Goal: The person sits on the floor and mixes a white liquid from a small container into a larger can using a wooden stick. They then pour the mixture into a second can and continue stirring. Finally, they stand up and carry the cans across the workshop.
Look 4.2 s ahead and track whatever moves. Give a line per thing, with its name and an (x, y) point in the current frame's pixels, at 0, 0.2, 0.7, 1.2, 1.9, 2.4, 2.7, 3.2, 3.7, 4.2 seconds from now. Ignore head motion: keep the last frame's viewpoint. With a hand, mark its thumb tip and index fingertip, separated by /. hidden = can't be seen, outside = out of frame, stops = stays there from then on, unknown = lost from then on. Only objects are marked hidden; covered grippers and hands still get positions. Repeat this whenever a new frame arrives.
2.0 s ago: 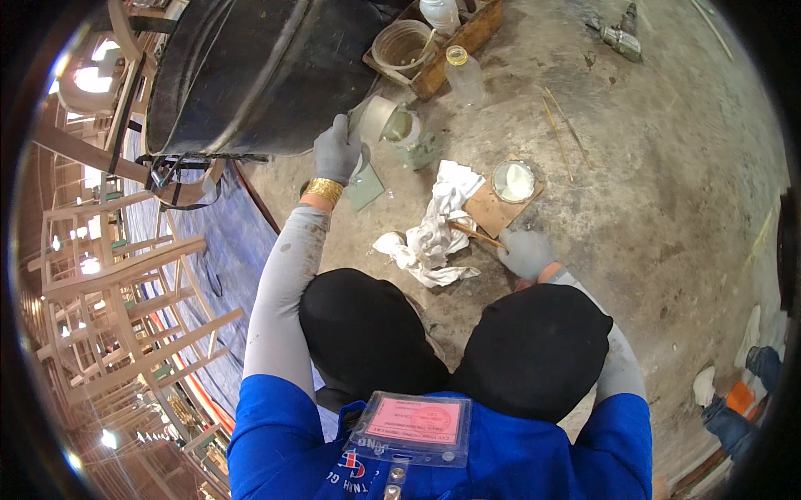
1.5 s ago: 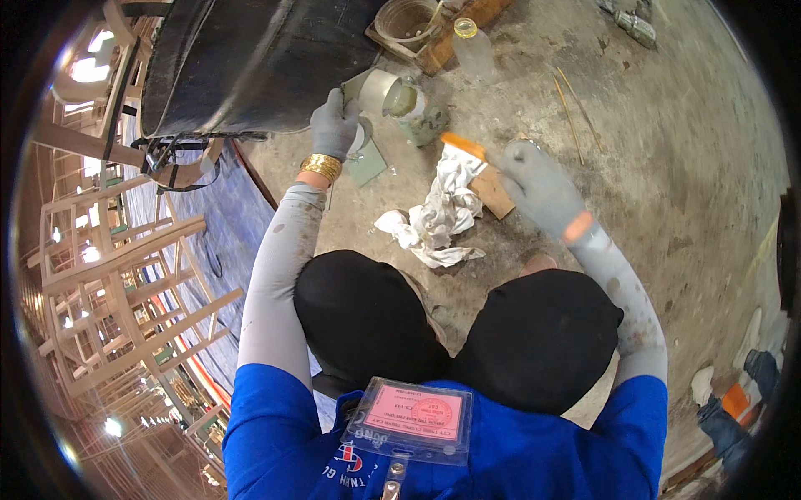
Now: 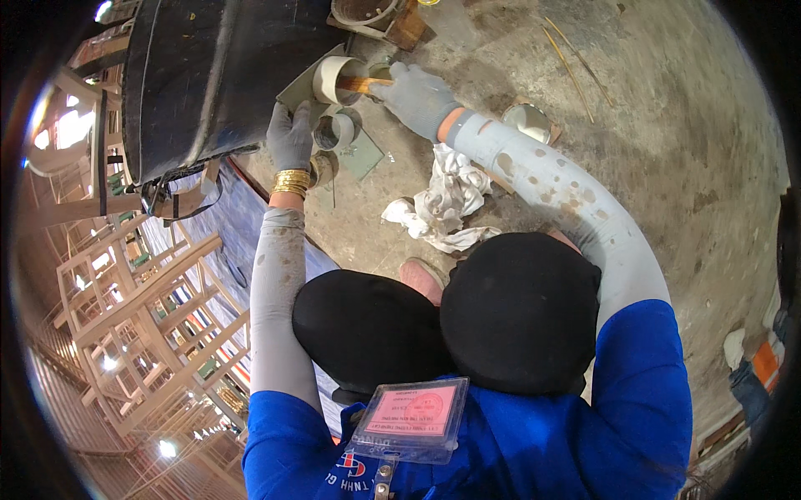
flat orange wooden spatula: (364, 85) (364, 72) (371, 80) (370, 96) (373, 98) (377, 71) (383, 80) (378, 81) (371, 95) (385, 100)
left hand: (304, 102)/(302, 92) (308, 103)/(305, 95) (317, 97)/(311, 92) (311, 99)/(306, 91) (319, 97)/(315, 93) stops
right hand: (389, 92)/(371, 83) (386, 86)/(375, 74) (391, 89)/(378, 77) (395, 109)/(379, 98) (399, 115)/(383, 102) (409, 83)/(392, 70) (412, 89)/(398, 78) (408, 93)/(394, 82) (410, 119)/(388, 97) (409, 126)/(395, 108)

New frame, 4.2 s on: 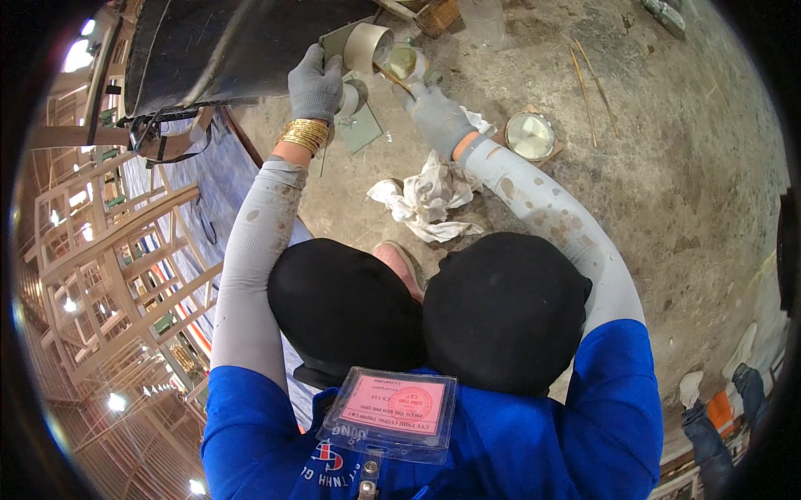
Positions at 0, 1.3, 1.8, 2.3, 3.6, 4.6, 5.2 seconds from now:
flat orange wooden spatula: (396, 81) (418, 82) (391, 64) (395, 56) hidden (431, 65) (419, 72)
cream cylindrical can on a green plate: (363, 46) (358, 58) (355, 59) (350, 57) (365, 36) (294, 47) (255, 64)
left hand: (335, 60)/(329, 54) (340, 62)/(330, 65) (333, 61)/(323, 62) (328, 60)/(317, 60) (339, 54)/(340, 45) (267, 73)/(263, 68) (235, 84)/(231, 76)
right hand: (414, 111)/(404, 91) (430, 105)/(425, 89) (423, 74)/(404, 57) (423, 66)/(421, 50) (461, 69)/(456, 59) (457, 67)/(445, 49) (448, 69)/(437, 50)

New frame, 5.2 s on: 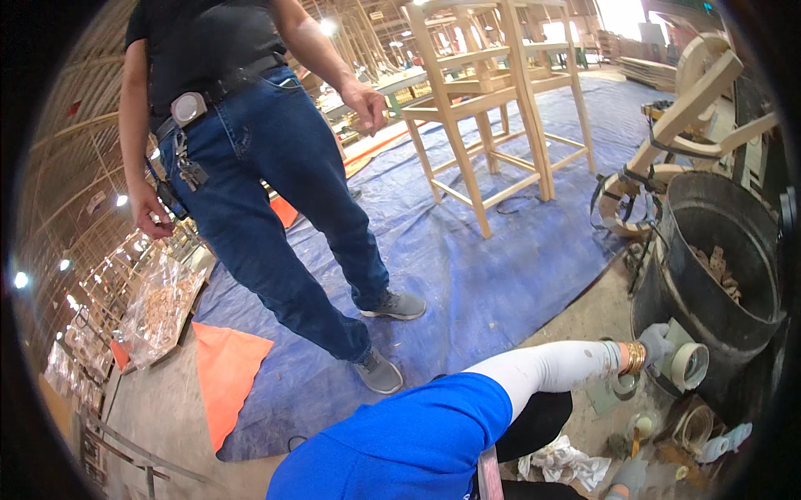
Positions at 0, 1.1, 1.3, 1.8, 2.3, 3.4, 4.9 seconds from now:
flat orange wooden spatula: (636, 445) (655, 451) (638, 435) (647, 445) (656, 438) (651, 447) hidden
cream cylindrical can on a green plate: (685, 362) (669, 338) (626, 352) (580, 455) (564, 463) stops
left hand: (679, 347)/(684, 340) (645, 324)/(648, 320) (607, 359)/(616, 349) (570, 433)/(574, 434) (582, 421)/(581, 416) (647, 455)/(638, 467) (628, 452)/(632, 450)
right hand: (634, 464)/(647, 456) (643, 468)/(652, 459) (636, 468)/(636, 470) (640, 464)/(645, 460) (650, 449)/(651, 450) (641, 461)/(637, 463) outside

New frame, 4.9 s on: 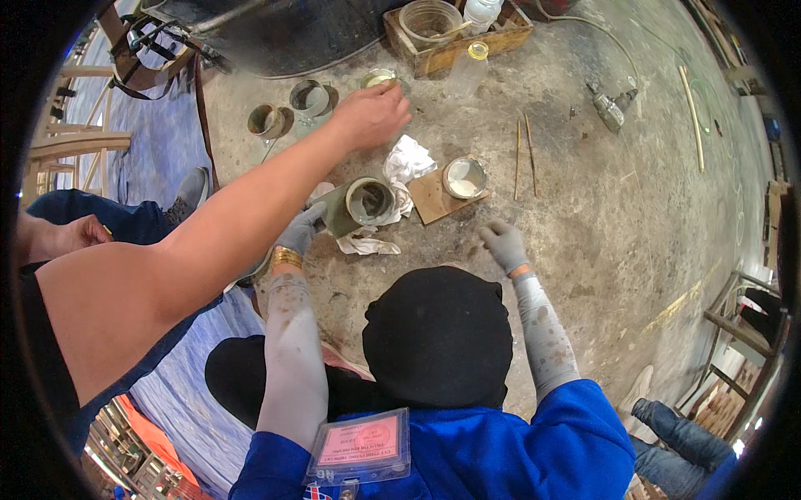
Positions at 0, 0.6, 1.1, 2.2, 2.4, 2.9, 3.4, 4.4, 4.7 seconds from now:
flat orange wooden spatula: hidden (376, 97) (376, 97) (376, 97) (376, 97) (376, 97) (376, 97) (359, 108) (372, 89)
cream cylindrical can on a green plate: (365, 203) (356, 203) (358, 204) (330, 219) (340, 211) (371, 206) (366, 201) (326, 157) (331, 147)
thin wooden stick: (518, 159) (518, 159) (520, 147) (524, 150) (528, 153) (528, 163) (528, 173) (504, 153) (504, 153)
left hand: (380, 118)/(378, 112) (378, 132)/(376, 125) (371, 131)/(369, 125) (277, 126)/(268, 109) (270, 147)/(261, 127) (349, 120)/(353, 117) (330, 193)/(337, 190) (294, 179)/(292, 182) (297, 164)/(299, 168)
right hand: (475, 227)/(476, 227) (510, 183)/(519, 187) (514, 183)/(524, 181) (514, 179)/(526, 176) (515, 180)/(528, 177) (508, 172)/(517, 172) (511, 206)/(516, 199) (384, 119)/(388, 103) (410, 95)/(409, 87)

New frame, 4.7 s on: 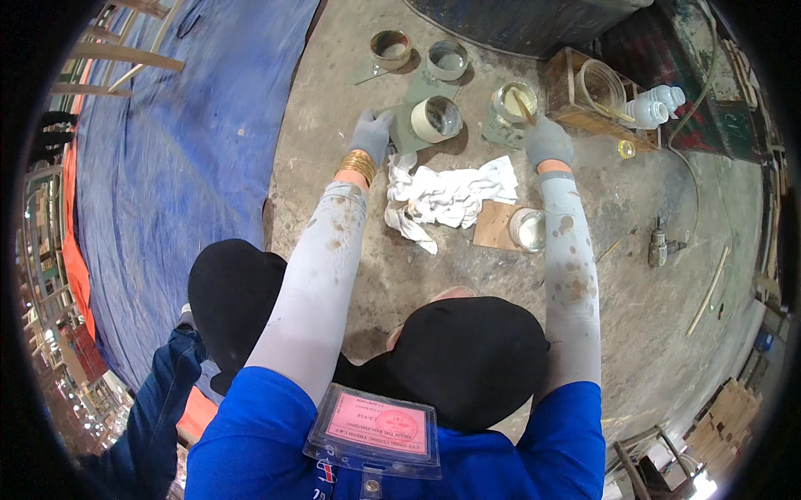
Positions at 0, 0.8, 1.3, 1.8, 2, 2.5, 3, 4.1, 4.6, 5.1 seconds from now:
flat orange wooden spatula: (524, 109) (528, 125) (538, 142) (556, 155) (566, 166) (598, 164) (609, 141) (644, 15) (651, 1) hidden
cream cylindrical can on a green plate: (432, 120) (423, 103) (436, 87) (446, 77) (441, 76) (464, 64) (517, 41) outside outside outside
left hand: (392, 113)/(387, 117) (386, 99)/(383, 90) (395, 79)/(392, 68) (412, 64)/(408, 53) (413, 62)/(408, 51) (431, 43)/(429, 34) (473, 5)/outside unknown
right hand: (533, 129)/(534, 120) (527, 146)/(521, 135) (527, 157)/(524, 146) (540, 155)/(533, 156) (548, 160)/(544, 165) (550, 173)/(550, 154) (550, 141)/(551, 118) (621, 73)/(630, 40) (641, 57)/(644, 25) (682, 30)/(680, 8)

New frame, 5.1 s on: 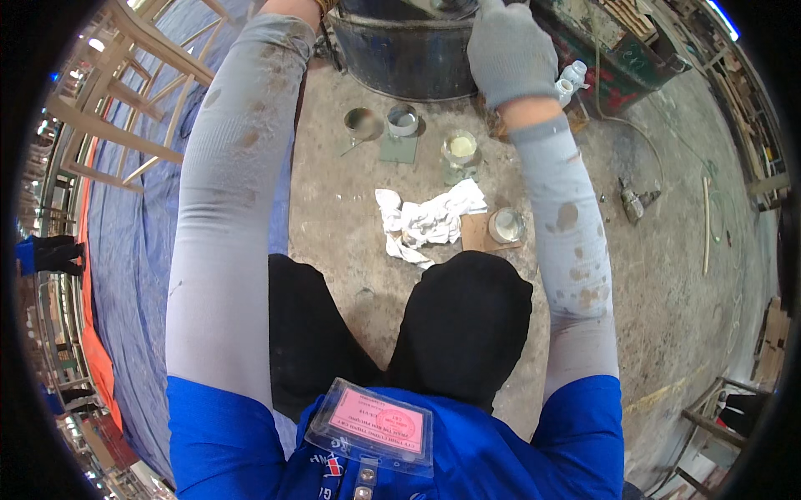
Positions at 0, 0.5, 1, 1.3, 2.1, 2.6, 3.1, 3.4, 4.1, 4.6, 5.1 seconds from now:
cream cylindrical can on a green plate: (444, 5) hidden hidden hidden outside outside outside outside outside outside outside
right hand: (495, 21)/(494, 8) (505, 12)/(501, 9) (521, 4)/outside (520, 3)/outside outside outside outside outside outside outside (511, 13)/(506, 3)

